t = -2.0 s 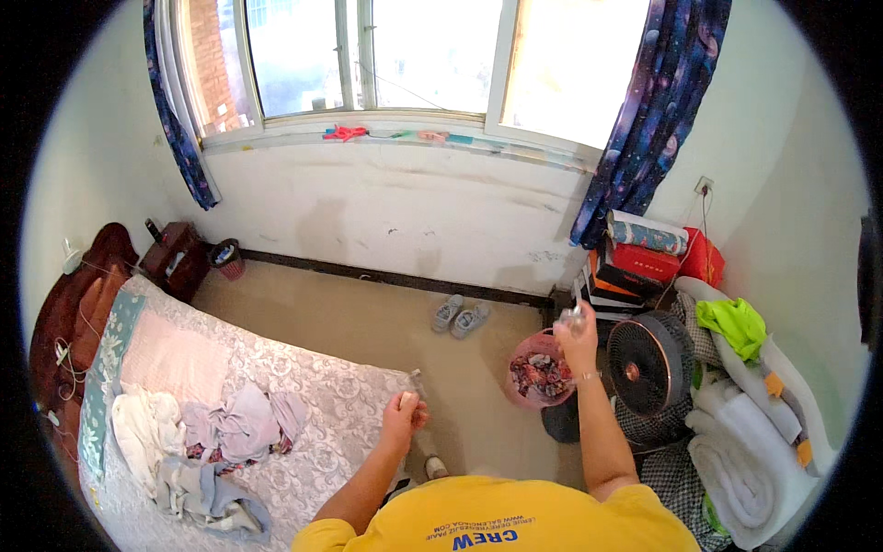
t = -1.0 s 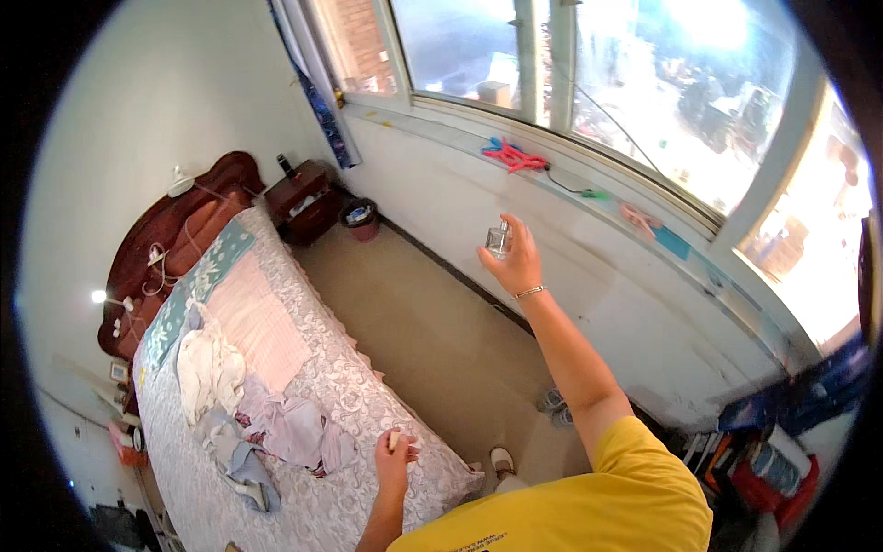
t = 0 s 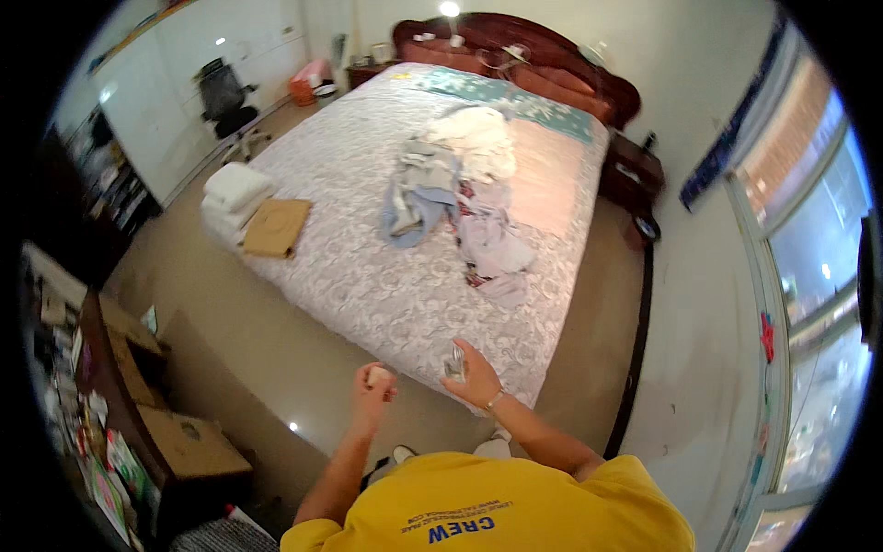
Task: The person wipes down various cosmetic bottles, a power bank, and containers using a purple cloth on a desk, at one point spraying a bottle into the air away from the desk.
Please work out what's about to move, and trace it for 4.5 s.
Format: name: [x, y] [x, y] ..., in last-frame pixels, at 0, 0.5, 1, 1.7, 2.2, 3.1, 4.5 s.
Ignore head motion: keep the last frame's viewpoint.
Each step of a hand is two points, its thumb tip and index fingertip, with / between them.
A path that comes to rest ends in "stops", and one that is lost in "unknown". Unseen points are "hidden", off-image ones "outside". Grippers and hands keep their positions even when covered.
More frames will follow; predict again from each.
clear glass perfume bottle: [455, 366] [230, 226] [199, 201] [159, 201] [140, 168] [119, 189] [71, 308]
beige perfume cap: [377, 375] [241, 438] [187, 326] [122, 319] [95, 289] [90, 232] [66, 308]
left hand: [384, 374]/[384, 367] [250, 431]/[251, 429] [199, 331]/[199, 331] [127, 328]/[134, 327] [96, 302]/[102, 294] [95, 240]/[96, 243] [77, 310]/[72, 324]
right hand: [447, 380]/[461, 341] [218, 243]/[232, 208] [196, 217]/[201, 192] [156, 212]/[162, 191] [135, 178]/[142, 160] [121, 196]/[121, 179] [79, 308]/[69, 305]

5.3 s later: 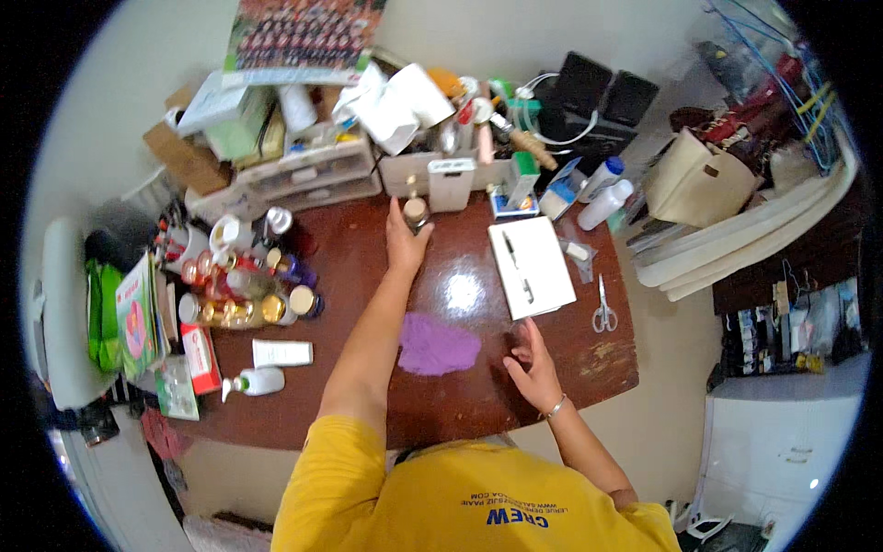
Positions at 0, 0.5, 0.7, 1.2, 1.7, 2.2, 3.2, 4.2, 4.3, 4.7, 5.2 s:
purple cloth: [437, 345] [435, 288] [459, 258] [468, 264] [602, 371] [336, 421] [365, 406] stops
white pump bottle with green collar: [258, 381] [258, 381] [258, 381] [258, 381] [258, 381] [258, 381] [261, 375] [239, 396] [240, 397] stops
left hand: [426, 223]/[393, 197] [387, 364]/[374, 343] [385, 388]/[370, 367] [434, 398]/[424, 377] [434, 441]/[432, 422] [339, 489]/[327, 473] [270, 381]/[253, 348] [244, 385]/[246, 373] [246, 388]/[249, 374] stops
right hand: [509, 358]/[529, 317] [421, 307]/[411, 281] [435, 279]/[432, 253] [446, 278]/[454, 248] [584, 379]/[591, 362] [327, 441]/[309, 420] [363, 436]/[347, 406] [346, 412]/[347, 395] [349, 414]/[349, 398] stops

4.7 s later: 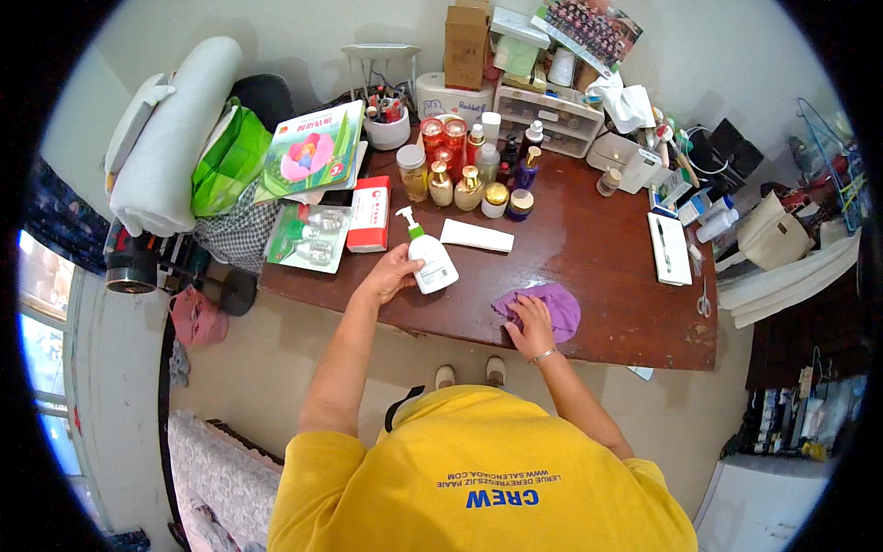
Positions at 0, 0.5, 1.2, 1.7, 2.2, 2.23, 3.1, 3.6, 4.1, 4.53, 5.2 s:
white pump bottle with green collar: [430, 259] [433, 262] [479, 251] [472, 251] [475, 246] [475, 246] [478, 244] [477, 246] [508, 260] [598, 298] [720, 270]
left hand: [425, 261]/[425, 249] [425, 262]/[425, 252] [454, 250]/[464, 230] [447, 245]/[458, 231] [452, 239]/[464, 225] [452, 238]/[464, 225] [456, 236]/[468, 224] [454, 239]/[466, 227] [500, 282]/[497, 251] [573, 314]/[586, 283] [656, 293]/[662, 271]
right hand: [509, 325]/[513, 306] [510, 327]/[513, 307] [495, 278]/[487, 263] [470, 288]/[493, 263] [471, 284]/[493, 259] [471, 283]/[493, 259] [473, 281]/[496, 257] [472, 283]/[494, 261] [518, 274]/[529, 260] [599, 288]/[610, 293] [725, 268]/[730, 273]

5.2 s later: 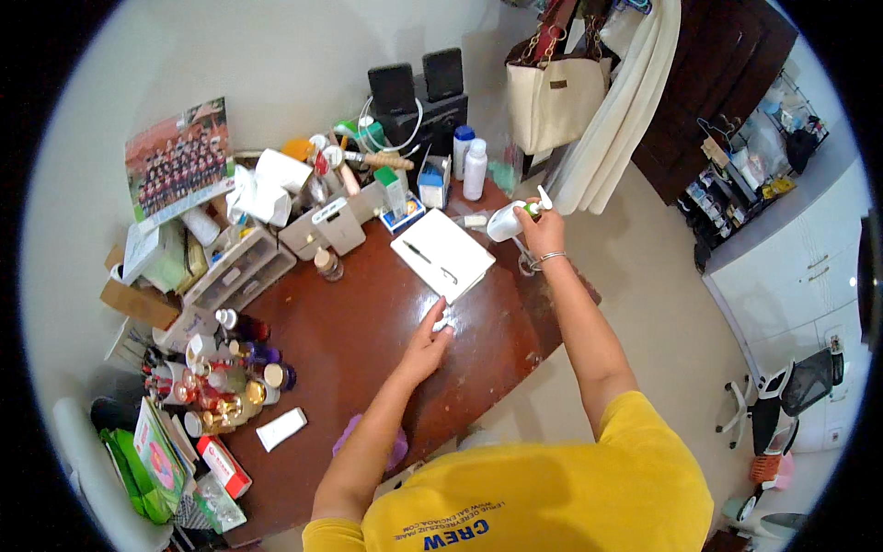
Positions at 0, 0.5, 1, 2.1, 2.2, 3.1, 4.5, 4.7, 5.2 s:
purple cloth: [370, 443] [370, 443] [367, 451] [325, 476] [326, 483] [282, 449] [344, 467] [347, 470] [358, 468]
white pump bottle with green collar: [510, 221] [489, 191] stops
white cosmetic tube: [281, 429] [281, 429] [281, 429] [281, 444] [278, 456] [310, 495] [278, 443] [285, 444] [296, 443]
left hand: [451, 329]/[442, 298] [452, 292]/[441, 270] [386, 428]/[365, 405] [286, 463]/[280, 452] [292, 462]/[298, 448] [296, 475]/[320, 472] [266, 439]/[270, 423] [275, 438]/[278, 422] [285, 436]/[288, 423]
right hand: [516, 210]/[528, 204] [483, 180]/[500, 178] [416, 343]/[412, 334] [320, 450]/[315, 426] [317, 464]/[310, 437] [283, 450]/[280, 436] [324, 470]/[323, 456] [327, 472]/[326, 460] [337, 470]/[338, 459]

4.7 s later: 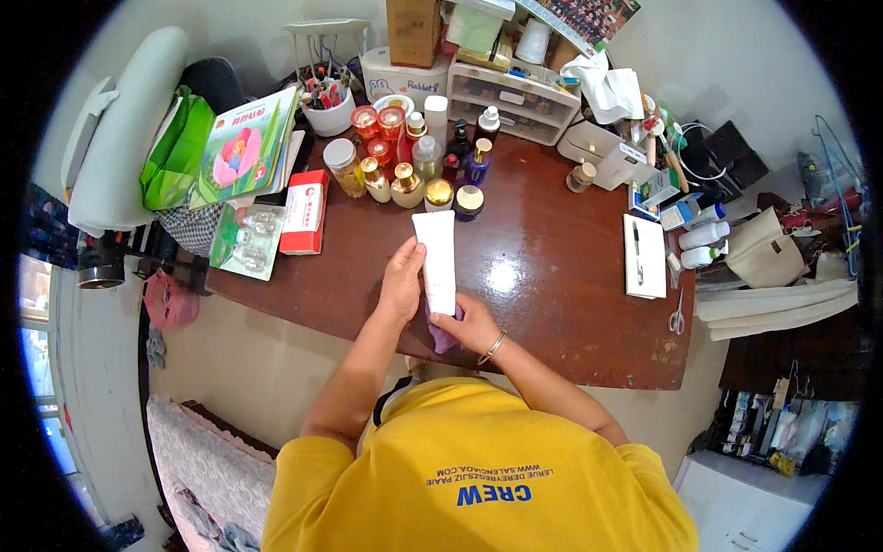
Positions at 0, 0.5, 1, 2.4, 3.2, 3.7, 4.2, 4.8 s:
purple cloth: [444, 330] [448, 336] [449, 338] [428, 313] [491, 302] stops
white cosmetic tube: [437, 261] [443, 269] [445, 273] [413, 251] [464, 261] [561, 328] [680, 328] [708, 270]
left hand: [419, 245]/[431, 235] [425, 252]/[435, 244] [426, 256]/[437, 247] [394, 241]/[423, 242] [450, 245]/[466, 247] [562, 338]/[567, 322] [646, 339]/[650, 318] [606, 311]/[606, 295]
right hand: [433, 316]/[436, 305] [439, 323]/[443, 313] [441, 326]/[445, 315] [431, 320]/[423, 307] [488, 319]/[487, 301] [593, 316]/[589, 306] [701, 330]/[696, 324] [715, 266]/[710, 262]

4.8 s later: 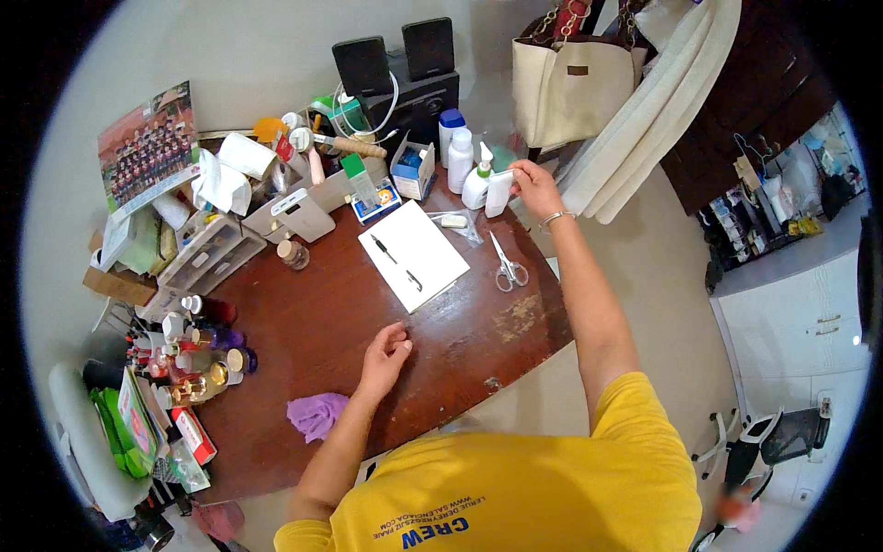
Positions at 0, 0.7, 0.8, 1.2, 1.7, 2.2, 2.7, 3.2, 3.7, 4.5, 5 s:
purple cloth: [317, 415] [327, 418] [328, 418] [308, 428] [262, 439] [254, 469] [273, 431] [251, 441] [275, 396] [258, 384] [239, 377]
dark blue cream jar with gold lid: [241, 360] [241, 360] [241, 360] [241, 360] [241, 360] [241, 360] [241, 360] [241, 360] [241, 360] [241, 360] [260, 378]
left hand: [407, 344]/[402, 326] [348, 398]/[326, 379] [345, 397]/[325, 377] [337, 429]/[321, 406] [295, 502]/[271, 490] [300, 485]/[272, 469] [311, 440]/[286, 416] [271, 453]/[257, 435] [281, 446]/[269, 429] [276, 447]/[269, 432] [273, 433]/[265, 419]
right hand: [514, 172]/[507, 172] [541, 190]/[550, 170] [546, 208]/[554, 187] [337, 426]/[321, 411] [278, 435]/[259, 417] [289, 476]/[268, 461] [310, 425]/[293, 400] [276, 449]/[257, 426] [303, 375]/[290, 367] [270, 369]/[257, 358] [252, 379]/[240, 357]

